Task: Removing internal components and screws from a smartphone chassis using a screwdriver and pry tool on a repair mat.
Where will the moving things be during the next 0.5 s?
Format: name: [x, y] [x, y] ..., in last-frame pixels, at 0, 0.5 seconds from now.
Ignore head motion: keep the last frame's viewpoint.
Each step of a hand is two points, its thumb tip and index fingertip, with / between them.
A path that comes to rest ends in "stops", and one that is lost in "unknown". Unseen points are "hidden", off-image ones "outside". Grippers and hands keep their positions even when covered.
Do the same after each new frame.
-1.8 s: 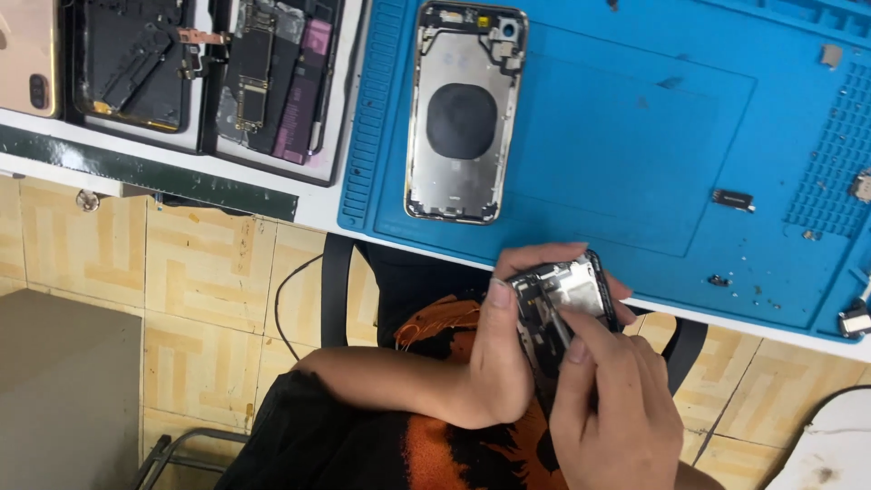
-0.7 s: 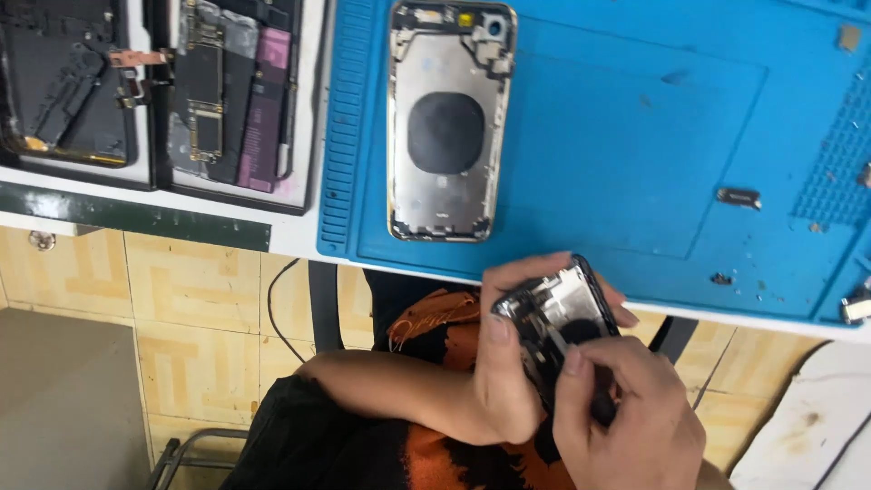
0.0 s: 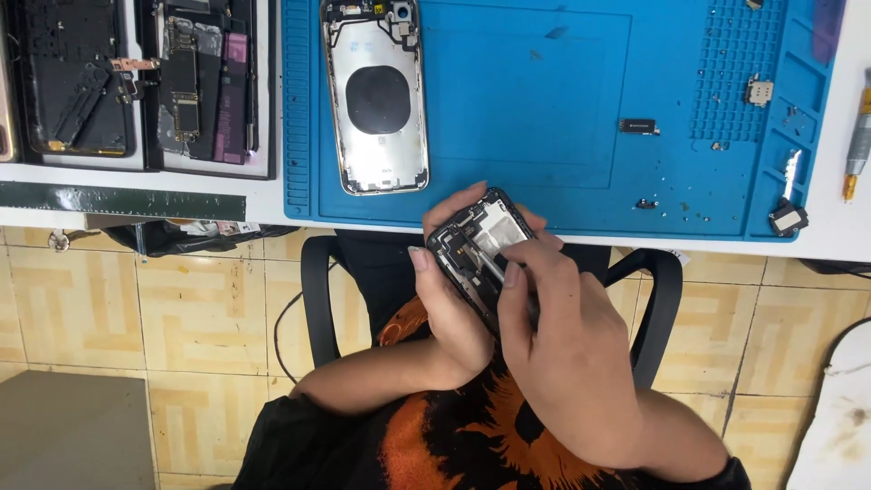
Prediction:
right hand: [522, 307]/[537, 288] [520, 296]/[538, 270]

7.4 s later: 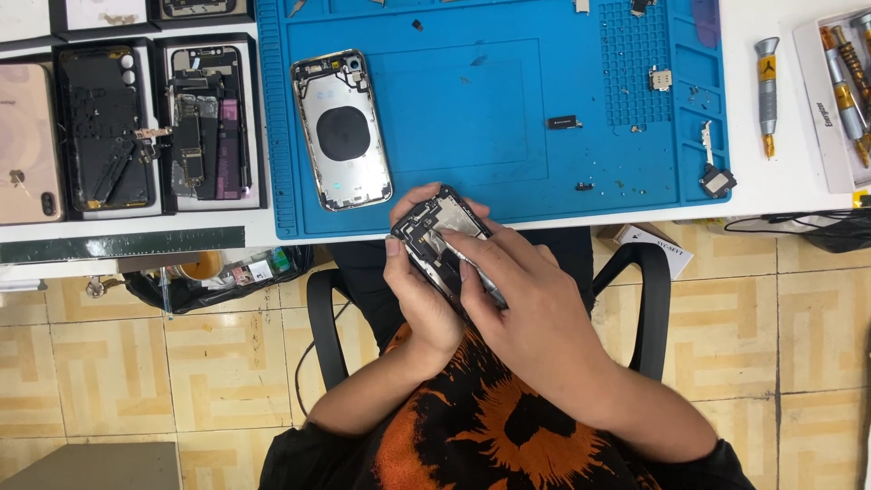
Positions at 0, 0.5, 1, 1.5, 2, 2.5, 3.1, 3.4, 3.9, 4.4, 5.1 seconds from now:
black phone chassis: hidden hidden [463, 257] [477, 252] [472, 256] [470, 256] [468, 258] [444, 264] stops
silver precision screwdriver: [486, 282] [481, 280] [521, 292] [607, 249] hidden hidden [616, 252] hidden hidden hidden hidden
right hand: [466, 270]/[448, 235] [463, 269]/[442, 234] [508, 291]/[501, 241] [603, 260]/[600, 199] [600, 267]/[586, 203] [610, 269]/[595, 204] [617, 269]/[603, 222] [481, 278]/[461, 227] [464, 260]/[446, 212] [464, 255]/[452, 211] [468, 250]/[463, 214]

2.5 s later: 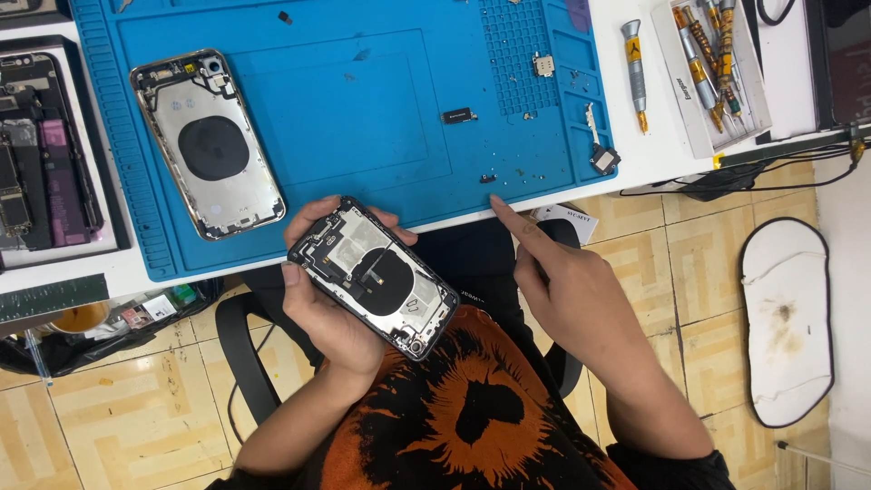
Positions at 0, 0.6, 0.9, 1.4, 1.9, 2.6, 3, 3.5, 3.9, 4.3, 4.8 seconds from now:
black phone chassis: [374, 278] [372, 280] [349, 289] [347, 284] [348, 284] [345, 284] [342, 283] [343, 288] stops
silver precision screwdriver: hidden [522, 245] hidden hidden hidden hidden hidden hidden hidden hidden [381, 288]
left hand: [292, 261]/[341, 207] [287, 261]/[338, 209] [269, 264]/[324, 195] [271, 265]/[325, 198] [271, 267]/[324, 198] [270, 264]/[323, 198] [274, 270]/[326, 202] [275, 271]/[327, 210] [269, 277]/[322, 212] [270, 279]/[326, 213] [276, 275]/[327, 215]
right hand: [521, 260]/[497, 199] [525, 263]/[507, 217] [392, 298]/[359, 248] [371, 281]/[341, 233] [370, 275]/[349, 230] [375, 267]/[363, 229] [369, 273]/[364, 237] [365, 268]/[365, 238] [371, 271]/[376, 241] [372, 275]/[383, 251] [360, 285]/[375, 247]

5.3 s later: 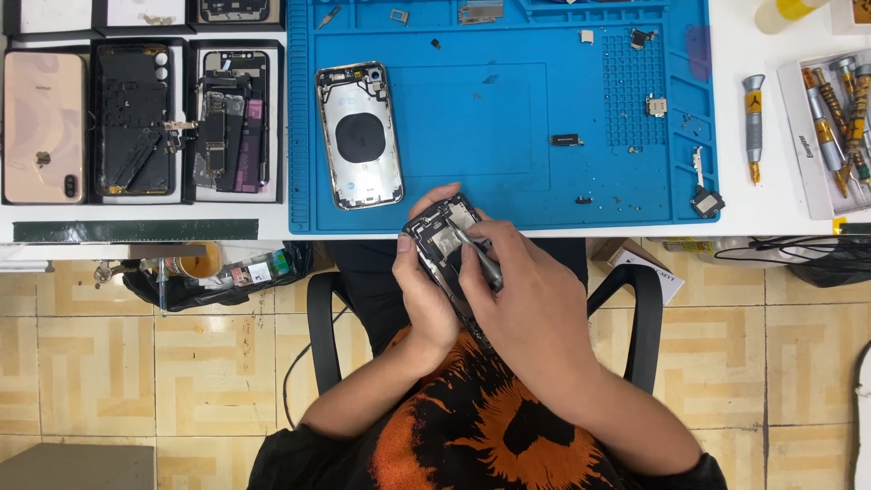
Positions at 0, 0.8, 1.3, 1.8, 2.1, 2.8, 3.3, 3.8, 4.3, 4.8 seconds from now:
black phone chassis: [452, 261] [453, 262] [454, 262] [462, 261] [481, 250] [477, 242] [471, 249] [505, 288] [493, 378] [508, 301]
silver precision screwdriver: [486, 264] [486, 268] [488, 269] [505, 278] [604, 270] hidden hidden outside hidden hidden
left hand: [406, 230]/[453, 192] [406, 232]/[455, 193] [408, 232]/[455, 193] [406, 226]/[457, 187] [424, 216]/[467, 181] [421, 211]/[465, 179] [418, 214]/[465, 180] [451, 228]/[515, 187] [431, 275]/[536, 246] [485, 238]/[534, 226]
right hand: [469, 255]/[476, 224] [472, 258]/[469, 223] [473, 255]/[466, 223] [489, 264]/[481, 232] [594, 281]/[610, 230] [615, 262]/[601, 208] [627, 259]/[606, 208] outside outside outside

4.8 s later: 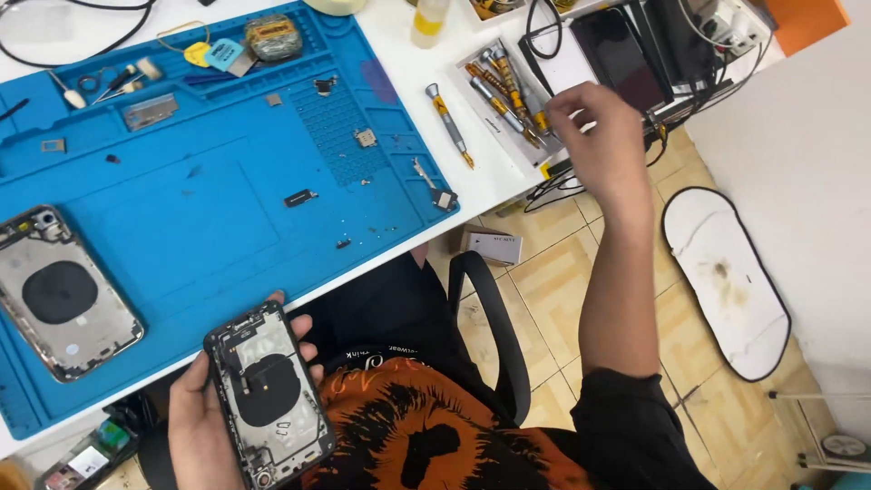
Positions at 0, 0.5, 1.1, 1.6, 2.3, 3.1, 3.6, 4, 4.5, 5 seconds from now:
black phone chassis: [268, 395] [257, 401] [250, 393] [285, 484] outside [279, 453] [256, 477] [248, 477] [252, 467] [254, 463]
orange and black patterned pry tool: [512, 84] [512, 84] [547, 92] [532, 250] [324, 356] [276, 303] [292, 339] [323, 378] [320, 391] [313, 376]
left hand: [200, 353]/[273, 304] [273, 312]/[275, 273] [127, 387]/[212, 330] [100, 486]/[252, 370] outside/[207, 367] [57, 451]/[158, 350] outside/[172, 348] outside/[199, 356] [69, 478]/[191, 347] [113, 455]/[225, 408]
right hand: [560, 112]/[551, 106] [556, 125]/[537, 106] [572, 118]/[559, 104] [528, 259]/[519, 235] [219, 399]/[242, 371] [174, 353]/[199, 341] [182, 380]/[210, 356] [225, 404]/[235, 383] [224, 405]/[223, 386] [214, 394]/[216, 377]

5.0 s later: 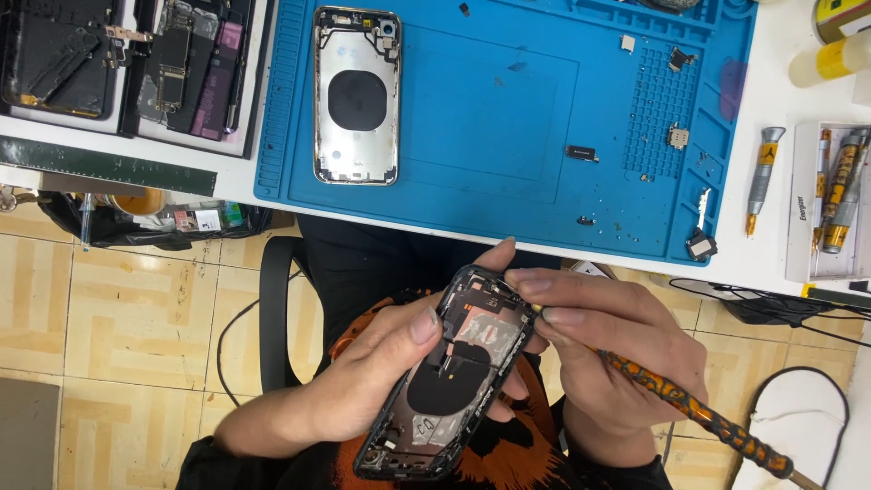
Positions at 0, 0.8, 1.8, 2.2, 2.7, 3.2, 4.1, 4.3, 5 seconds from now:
black phone chassis: [446, 373] [464, 211] [458, 177] stops
orange and black patterned pry tool: [670, 392] outside [731, 235] [585, 230] [528, 213] [524, 232] [537, 227] [538, 226] [523, 213]
needle-tip squeeze bottle with yellow label: [830, 61] [830, 61] [795, 249] [538, 250] [502, 233] [497, 249] [505, 244] [507, 244] [491, 228]
left hand: [435, 316]/[503, 330] [476, 180]/[460, 110] [455, 189]/[461, 131] [452, 163]/[467, 130] [449, 159]/[456, 127] [461, 155]/[458, 142] [461, 153]/[462, 137] stops
right hand: [546, 328]/[562, 317] outside [833, 224]/[781, 220] [534, 238]/[546, 192] [496, 219]/[511, 175] [493, 235]/[511, 195] [503, 230]/[521, 190] [504, 230]/[522, 190] [493, 217]/[513, 175]

